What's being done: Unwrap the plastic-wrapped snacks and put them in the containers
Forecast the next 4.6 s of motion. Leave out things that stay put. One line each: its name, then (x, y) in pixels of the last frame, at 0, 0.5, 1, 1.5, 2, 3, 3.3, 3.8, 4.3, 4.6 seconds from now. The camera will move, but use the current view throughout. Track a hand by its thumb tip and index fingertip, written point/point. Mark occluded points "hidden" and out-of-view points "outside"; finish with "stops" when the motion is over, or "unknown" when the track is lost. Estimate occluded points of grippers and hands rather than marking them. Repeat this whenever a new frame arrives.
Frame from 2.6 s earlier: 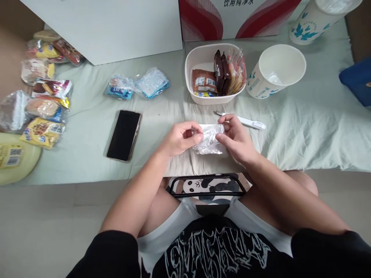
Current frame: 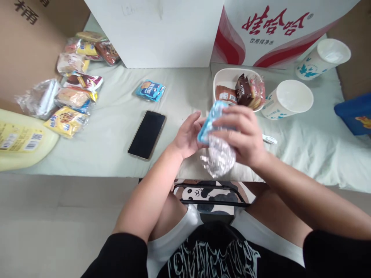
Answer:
blue snack packet: (212, 124) (222, 134) (227, 143) (227, 131) (212, 124) (209, 117) (203, 114) (223, 139) (223, 143) (227, 139)
clear plastic wrap: (219, 154) (225, 151) (233, 143) (234, 131) (219, 126) (217, 118) (212, 114) (225, 134) (217, 137) (232, 139)
white utility knife: (268, 139) (268, 139) (268, 139) (268, 139) (257, 130) (232, 136) (244, 132) (245, 130) (249, 133) (249, 133)
left hand: (209, 114)/(219, 129) (231, 129)/(224, 119) (236, 148)/(233, 133) (229, 136)/(220, 117) (214, 129)/(210, 124) (216, 125)/(199, 107) (211, 123)/(194, 104) (220, 138)/(215, 128) unknown
right hand: (208, 140)/(203, 136) (224, 156)/(223, 153) (228, 142)/(234, 128) (240, 134)/(242, 132) (247, 133)/(249, 134) (236, 143)/(229, 143) (246, 136)/(242, 135) (243, 141)/(237, 128) (239, 146)/(229, 143) (260, 135)/(258, 138)

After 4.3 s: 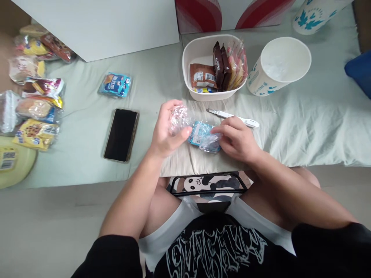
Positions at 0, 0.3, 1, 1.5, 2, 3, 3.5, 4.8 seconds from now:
blue snack packet: (203, 135) (208, 130) (207, 130) (208, 130) (207, 131) (234, 62) (209, 73) (216, 87)
clear plastic wrap: (194, 129) (210, 130) (206, 131) (206, 149) (195, 153) (203, 143) (186, 127) (181, 159)
right hand: (221, 135)/(210, 134) (245, 120)/(242, 124) (236, 130)/(236, 133) (232, 146)/(227, 147) (213, 144)/(207, 131) (239, 67)/(238, 61) (204, 72)/(208, 63) (193, 129)/(186, 135)

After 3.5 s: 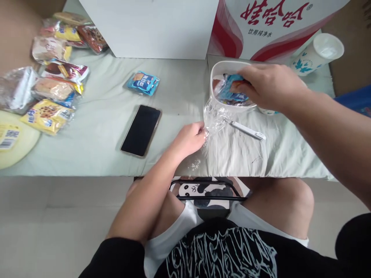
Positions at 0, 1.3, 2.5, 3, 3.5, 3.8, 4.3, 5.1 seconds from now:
blue snack packet: (233, 88) (237, 100) stops
clear plastic wrap: (210, 130) (199, 159) (219, 145) (224, 142) (221, 149) (217, 149) (219, 149) (212, 157)
left hand: (204, 130)/(201, 139) (204, 158)/(200, 161) (239, 188)/(225, 167) (202, 146)/(198, 149) (197, 154)/(193, 157) (192, 139)/(185, 143) (199, 146)/(196, 147) (204, 108)/(209, 123)
right hand: (232, 87)/(233, 81) (213, 132)/(206, 137) (253, 155)/(247, 158) (257, 132)/(255, 137) (246, 135)/(242, 137) (245, 138)/(244, 140) (247, 140)/(251, 123) (223, 160)/(227, 163)

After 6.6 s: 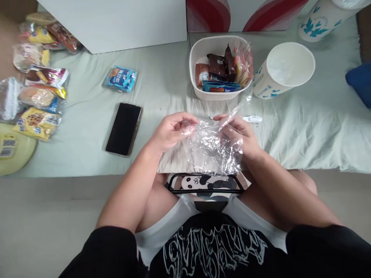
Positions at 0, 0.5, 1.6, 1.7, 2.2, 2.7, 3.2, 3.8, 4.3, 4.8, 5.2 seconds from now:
clear plastic wrap: (213, 145) (207, 143) (211, 115) (210, 118) (210, 126) (214, 138) (209, 130) (209, 146) (215, 144) (213, 134) (215, 122)
left hand: (199, 131)/(198, 125) (194, 128)/(197, 128) (203, 130)/(199, 123) (200, 128)/(199, 126) (197, 128)/(198, 116) (195, 133)/(193, 131) (197, 136)/(195, 122) (201, 140)/(202, 112) (214, 150)/(217, 124) (212, 142)/(213, 130) (214, 139)/(206, 132)
right hand: (220, 126)/(218, 127) (221, 134)/(225, 141) (215, 126)/(215, 127) (215, 127)/(215, 129) (220, 129)/(211, 120) (223, 129)/(223, 133) (217, 133)/(222, 125) (209, 149)/(208, 140) (214, 137)/(214, 140) (215, 139)/(213, 140) (219, 129)/(228, 127)

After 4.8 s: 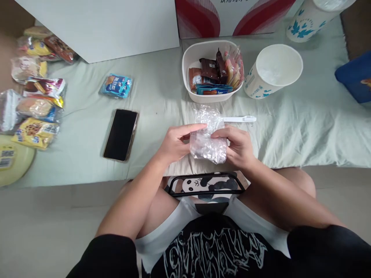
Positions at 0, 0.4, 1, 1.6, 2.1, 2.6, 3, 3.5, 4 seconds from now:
clear plastic wrap: (208, 136) (209, 124) (204, 138) (299, 69) hidden hidden hidden hidden hidden
blue snack packet: (117, 86) (117, 86) (117, 86) (117, 86) (117, 86) (117, 86) (119, 90) (195, 132) (203, 134)
clear plastic wrap: (117, 86) (117, 86) (117, 86) (117, 86) (117, 86) (117, 86) (119, 90) (196, 133) (204, 134)
left hand: (207, 144)/(208, 132) (208, 141)/(201, 135) (207, 139)/(199, 123) (194, 126)/(191, 119) (193, 129)/(191, 123) (150, 109)/(151, 114) (118, 111)/(124, 124) (194, 139)/(190, 124) (200, 138)/(196, 115)
right hand: (210, 141)/(208, 142) (213, 131)/(222, 129) (208, 133)/(214, 122) (284, 81)/(296, 88) (255, 78)/(261, 82) (153, 85)/(146, 78) (125, 97)/(120, 85) (207, 128)/(202, 131) (218, 135)/(218, 130)

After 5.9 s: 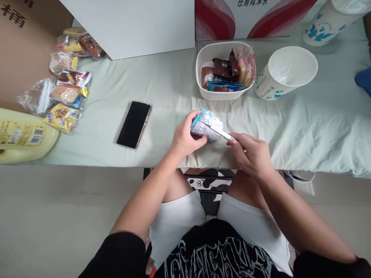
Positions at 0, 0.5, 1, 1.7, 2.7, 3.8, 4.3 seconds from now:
white utility knife: (223, 134) (244, 140) (256, 126) (258, 128) stops
blue snack packet: (208, 125) (207, 125) (209, 127) (210, 128) (220, 131) (212, 131) (219, 113)
clear plastic wrap: (209, 125) (209, 125) (204, 124) (212, 127) (216, 147) (200, 147) (204, 140)
left hand: (206, 136)/(201, 113) (206, 134)/(200, 113) (195, 123)/(192, 123) (186, 120)/(184, 121) (200, 152)/(199, 150) (191, 110)/(192, 116) (192, 114)/(190, 125)
right hand: (233, 140)/(225, 140) (256, 145)/(251, 148) (254, 132)/(253, 122) (244, 126)/(238, 125) (244, 151)/(241, 149) (212, 141)/(216, 125) (220, 123)/(221, 113)

